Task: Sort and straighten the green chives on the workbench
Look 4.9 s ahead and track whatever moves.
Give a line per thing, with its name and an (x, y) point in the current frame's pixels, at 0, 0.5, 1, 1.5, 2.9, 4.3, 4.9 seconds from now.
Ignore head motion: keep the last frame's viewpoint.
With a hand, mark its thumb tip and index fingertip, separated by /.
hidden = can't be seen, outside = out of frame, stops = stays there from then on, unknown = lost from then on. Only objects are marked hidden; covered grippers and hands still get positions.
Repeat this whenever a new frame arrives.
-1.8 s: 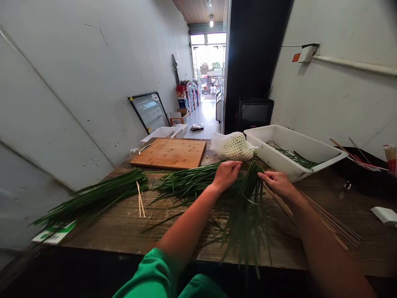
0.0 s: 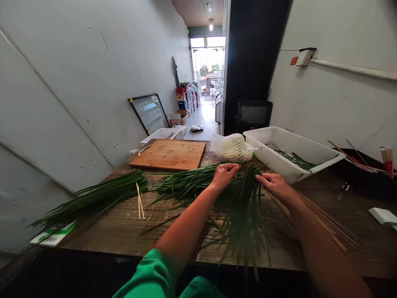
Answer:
left hand: (240, 166)/(242, 167) (237, 165)/(240, 163) (240, 166)/(242, 163) (239, 165)/(241, 162) (239, 167)/(242, 163) (234, 174)/(236, 174) (240, 166)/(241, 167)

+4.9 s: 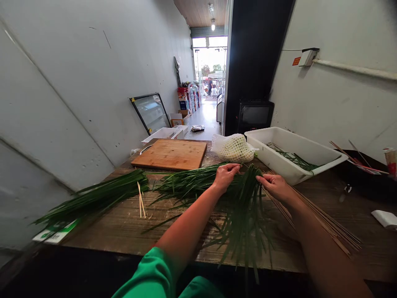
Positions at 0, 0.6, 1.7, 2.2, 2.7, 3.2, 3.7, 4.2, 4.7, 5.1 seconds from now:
left hand: (241, 166)/(242, 167) (241, 165)/(242, 164) (232, 173)/(234, 172) (236, 184)/(236, 187) (237, 182)/(238, 184) (237, 169)/(239, 173) (239, 170)/(242, 169) (239, 170)/(243, 169) (240, 167)/(243, 167) (240, 167)/(242, 164)

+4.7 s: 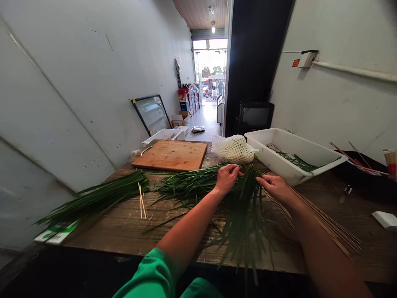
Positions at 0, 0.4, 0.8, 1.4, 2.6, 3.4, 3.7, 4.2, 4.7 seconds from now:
left hand: (240, 167)/(243, 168) (240, 168)/(242, 165) (239, 167)/(241, 164) (240, 168)/(243, 165) (233, 184)/(235, 185) (233, 174)/(232, 175) (232, 175)/(228, 177) (239, 169)/(240, 171) (240, 168)/(241, 167)
right hand: (256, 178)/(263, 189) (255, 178)/(263, 189) (255, 178)/(262, 189) (255, 178)/(263, 189) (259, 177)/(272, 186) (258, 178)/(271, 186) (258, 178)/(272, 186) (257, 178)/(268, 188) (256, 178)/(268, 187)

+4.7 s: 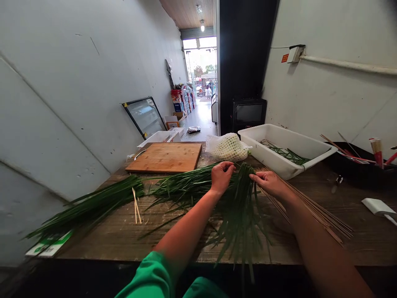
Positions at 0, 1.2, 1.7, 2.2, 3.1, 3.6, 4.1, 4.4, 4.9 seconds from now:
bunch of green chives: (241, 202) (243, 201) (257, 186) (275, 193) (249, 195) (248, 193) (241, 195) stops
left hand: (234, 166)/(234, 165) (225, 167)/(228, 167) (225, 183)/(227, 180) (237, 184)/(233, 183) (229, 178)/(234, 175) (232, 169)/(233, 169) (234, 159)/(235, 156) stops
right hand: (249, 175)/(261, 182) (252, 173)/(266, 181) (275, 165)/(285, 174) (284, 163)/(285, 173) (260, 169)/(268, 179) (258, 169)/(265, 179) (251, 173)/(264, 183) stops

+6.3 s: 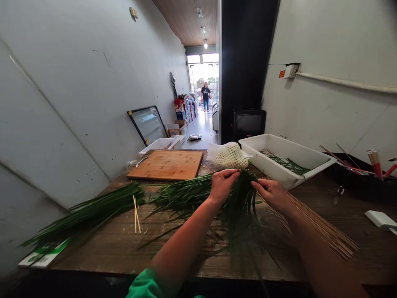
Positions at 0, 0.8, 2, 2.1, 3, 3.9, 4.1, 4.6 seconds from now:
bunch of green chives: (241, 204) (242, 203) (242, 201) (242, 201) (241, 202) (241, 203) (242, 203) (264, 185)
left hand: (241, 173)/(242, 171) (222, 182)/(222, 181) (236, 169)/(239, 170) (236, 169)/(239, 170) (237, 170)/(237, 167) (238, 174)/(240, 170) (240, 176)/(244, 172) (228, 187)/(229, 187)
right hand: (252, 182)/(263, 193) (254, 180)/(265, 190) (253, 181)/(266, 191) (252, 182)/(265, 191) (251, 182)/(264, 192) (251, 182)/(262, 193) (252, 182)/(260, 192) (288, 167)/(297, 181)

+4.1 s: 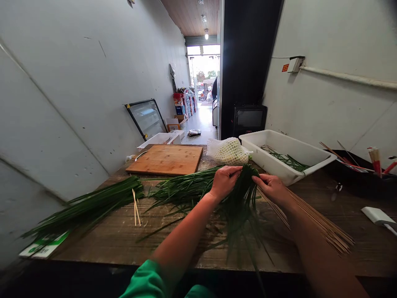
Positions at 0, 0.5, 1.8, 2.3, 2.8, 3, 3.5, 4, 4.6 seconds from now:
bunch of green chives: (241, 199) (265, 181) (253, 191) (246, 192) stops
left hand: (241, 171)/(245, 167) (227, 182)/(228, 183) (231, 174)/(233, 175) (241, 164)/(241, 162) stops
right hand: (252, 177)/(260, 188) (290, 163)/(298, 177) (267, 172)/(270, 181) (257, 176)/(271, 187) (258, 176)/(269, 188) stops

